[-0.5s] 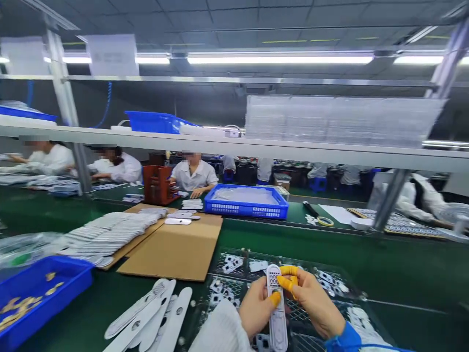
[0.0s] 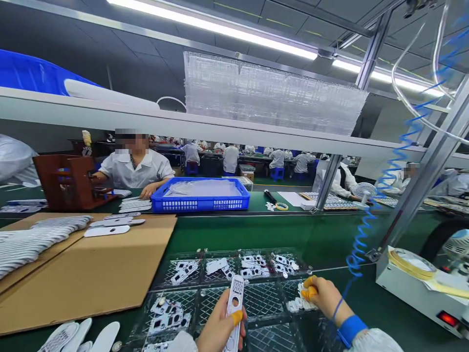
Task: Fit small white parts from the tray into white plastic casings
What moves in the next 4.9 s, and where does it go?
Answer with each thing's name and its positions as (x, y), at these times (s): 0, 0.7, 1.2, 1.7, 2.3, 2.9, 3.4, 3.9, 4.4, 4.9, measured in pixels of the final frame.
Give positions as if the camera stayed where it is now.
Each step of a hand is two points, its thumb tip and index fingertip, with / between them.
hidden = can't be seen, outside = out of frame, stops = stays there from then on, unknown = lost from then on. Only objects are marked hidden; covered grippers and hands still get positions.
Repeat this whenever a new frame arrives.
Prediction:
white oblong plastic casing: (234, 313) (222, 303) (230, 301) (222, 306) (222, 307) (221, 304) (221, 306) (213, 308) (221, 301) (230, 303)
small white button piece: (303, 290) (238, 286) (235, 299) hidden hidden hidden hidden hidden hidden hidden
white insert plate with cutouts: hidden hidden hidden hidden (261, 272) (309, 253) (290, 262) (267, 273) (241, 285) (235, 290)
left hand: (245, 313)/(242, 305) (233, 300)/(229, 292) (238, 307)/(237, 293) (231, 296)/(233, 293) (226, 299)/(232, 295) (229, 297)/(230, 291) (226, 290)/(232, 292) (219, 295)/(220, 290) (226, 304)/(228, 281) (232, 317)/(241, 285)
right hand: (307, 294)/(305, 291) (243, 289)/(236, 283) (245, 303)/(240, 289) (268, 281)/(259, 270) (263, 280)/(256, 272) (311, 261)/(308, 255) unknown

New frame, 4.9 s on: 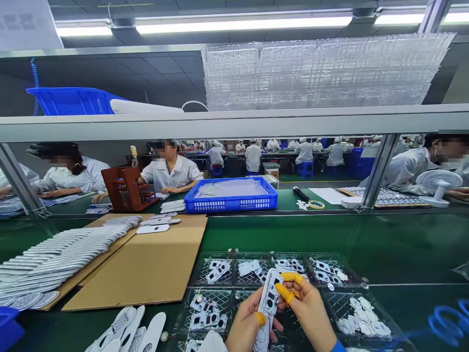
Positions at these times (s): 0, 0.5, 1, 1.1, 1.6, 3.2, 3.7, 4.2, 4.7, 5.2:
white oblong plastic casing: (267, 309) (269, 311) (271, 310) (271, 310) (259, 292) (326, 254) stops
white oblong plastic casing: hidden hidden hidden hidden hidden (124, 347) (239, 277) (259, 309) (268, 312) (259, 298)
white insert plate with cutouts: (271, 295) (273, 296) (275, 298) (275, 299) (257, 279) (336, 256) stops
small white button piece: hidden hidden hidden hidden hidden hidden hidden (356, 305) (307, 289) (265, 284)
left hand: (270, 324)/(276, 289) (273, 310)/(278, 290) (273, 311)/(279, 293) (273, 310)/(280, 295) (255, 290)/(257, 277) outside (235, 283)/(240, 282) (265, 294)/(265, 299) (274, 303)/(272, 298) (263, 300)/(259, 286)
right hand: (279, 289)/(280, 282) (280, 289)/(283, 283) (279, 289)/(276, 291) (281, 290)/(278, 294) (260, 309)/(264, 314) (295, 295)/(294, 284) (335, 270)/(330, 254) (369, 313)/(360, 305) (308, 291)/(305, 282) (268, 284)/(267, 277)

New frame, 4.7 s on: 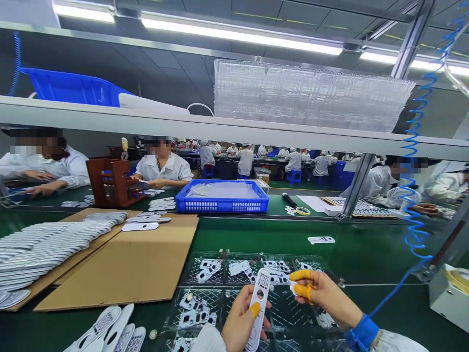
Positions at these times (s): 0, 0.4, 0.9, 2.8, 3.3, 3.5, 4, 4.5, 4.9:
white oblong plastic casing: (258, 308) (248, 296) (251, 298) hidden hidden hidden (257, 301) stops
small white button piece: (294, 287) (256, 282) (254, 290) hidden hidden hidden hidden hidden hidden
left hand: (263, 300)/(262, 295) (253, 298)/(249, 285) (260, 297)/(256, 286) unknown
right hand: (295, 288)/(291, 281) (259, 281)/(258, 276) (260, 292)/(261, 292) unknown

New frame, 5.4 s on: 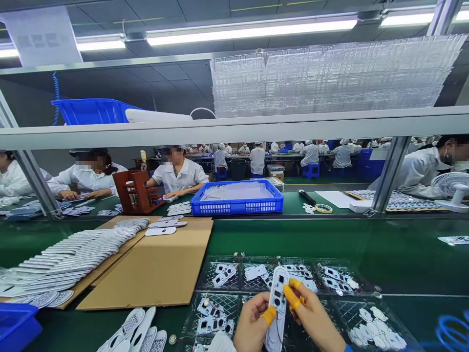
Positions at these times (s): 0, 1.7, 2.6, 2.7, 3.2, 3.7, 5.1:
white oblong plastic casing: (277, 308) (372, 255) stops
white oblong plastic casing: hidden (135, 344) (270, 307) (273, 317) (282, 324) (280, 313) (277, 312)
white insert plate with cutouts: (278, 290) (377, 253) stops
small white button piece: hidden hidden (365, 317) (361, 320) (343, 302) (285, 311) hidden
left hand: (280, 308)/(281, 304) outside (268, 291)/(269, 295) (274, 297)/(273, 300) (286, 312)/(280, 311) (294, 320)/(283, 311) (280, 303)/(284, 306)
right hand: (283, 294)/(281, 295) (298, 305)/(297, 293) (369, 312)/(365, 308) (365, 315)/(363, 309) (352, 308)/(334, 292) (302, 318)/(286, 302) (360, 265)/(356, 254)

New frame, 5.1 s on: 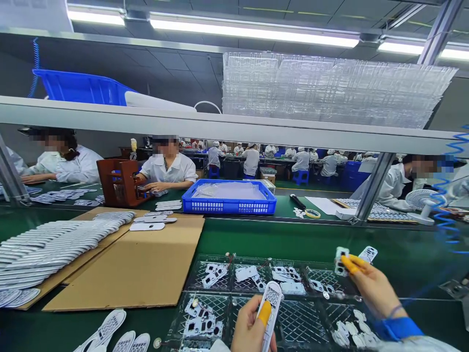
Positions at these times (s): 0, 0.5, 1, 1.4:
white insert plate with cutouts: (341, 261) (360, 284) (388, 318) (275, 299)
left hand: (272, 305)/(274, 308) (270, 313)/(273, 304) (273, 320)/(273, 299) (273, 334)/(277, 300)

